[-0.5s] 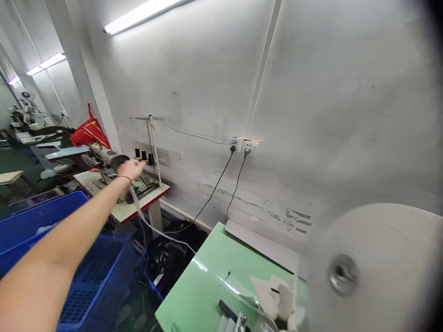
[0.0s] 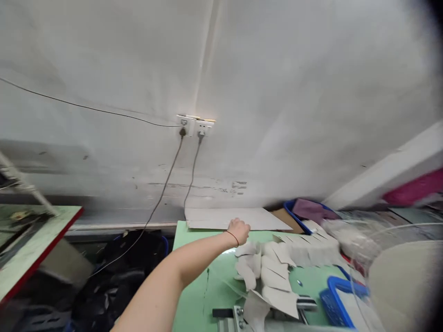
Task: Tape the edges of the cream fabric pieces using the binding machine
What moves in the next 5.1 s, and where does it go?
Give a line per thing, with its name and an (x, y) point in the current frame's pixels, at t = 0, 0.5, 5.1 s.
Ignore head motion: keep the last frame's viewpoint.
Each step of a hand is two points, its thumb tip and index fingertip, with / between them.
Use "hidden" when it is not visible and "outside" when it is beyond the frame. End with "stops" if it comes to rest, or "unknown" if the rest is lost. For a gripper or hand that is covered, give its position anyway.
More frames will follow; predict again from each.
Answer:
left hand: (248, 238)/(245, 231) (254, 266)/(253, 264) unknown

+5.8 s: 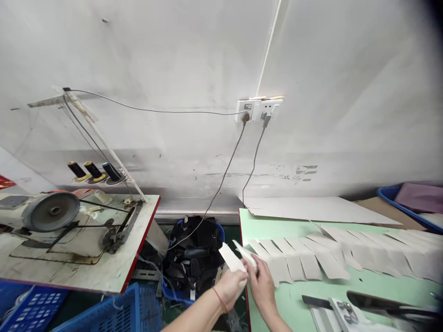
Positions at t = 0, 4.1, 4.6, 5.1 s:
chain of taped cream fabric pieces: (318, 256) hidden (334, 266) (320, 271)

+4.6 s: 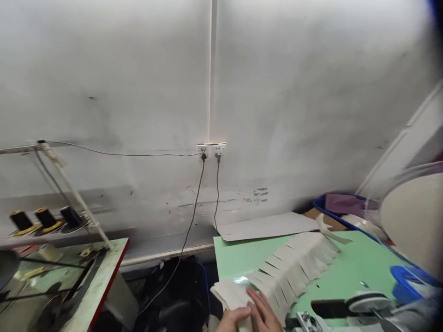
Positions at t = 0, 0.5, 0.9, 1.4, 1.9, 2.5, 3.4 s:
chain of taped cream fabric pieces: (280, 272) (273, 280) (266, 281) (260, 285) (259, 282) (256, 286) (250, 302)
left hand: (247, 309)/(253, 299) (234, 289)/(241, 293) (244, 320)/(253, 300) (243, 308)/(253, 301) unknown
right hand: (249, 301)/(244, 291) (241, 304)/(240, 287) (258, 297)/(255, 291) (246, 302)/(246, 287) (244, 301)/(245, 285) (249, 297)/(249, 285) (251, 294)/(250, 287)

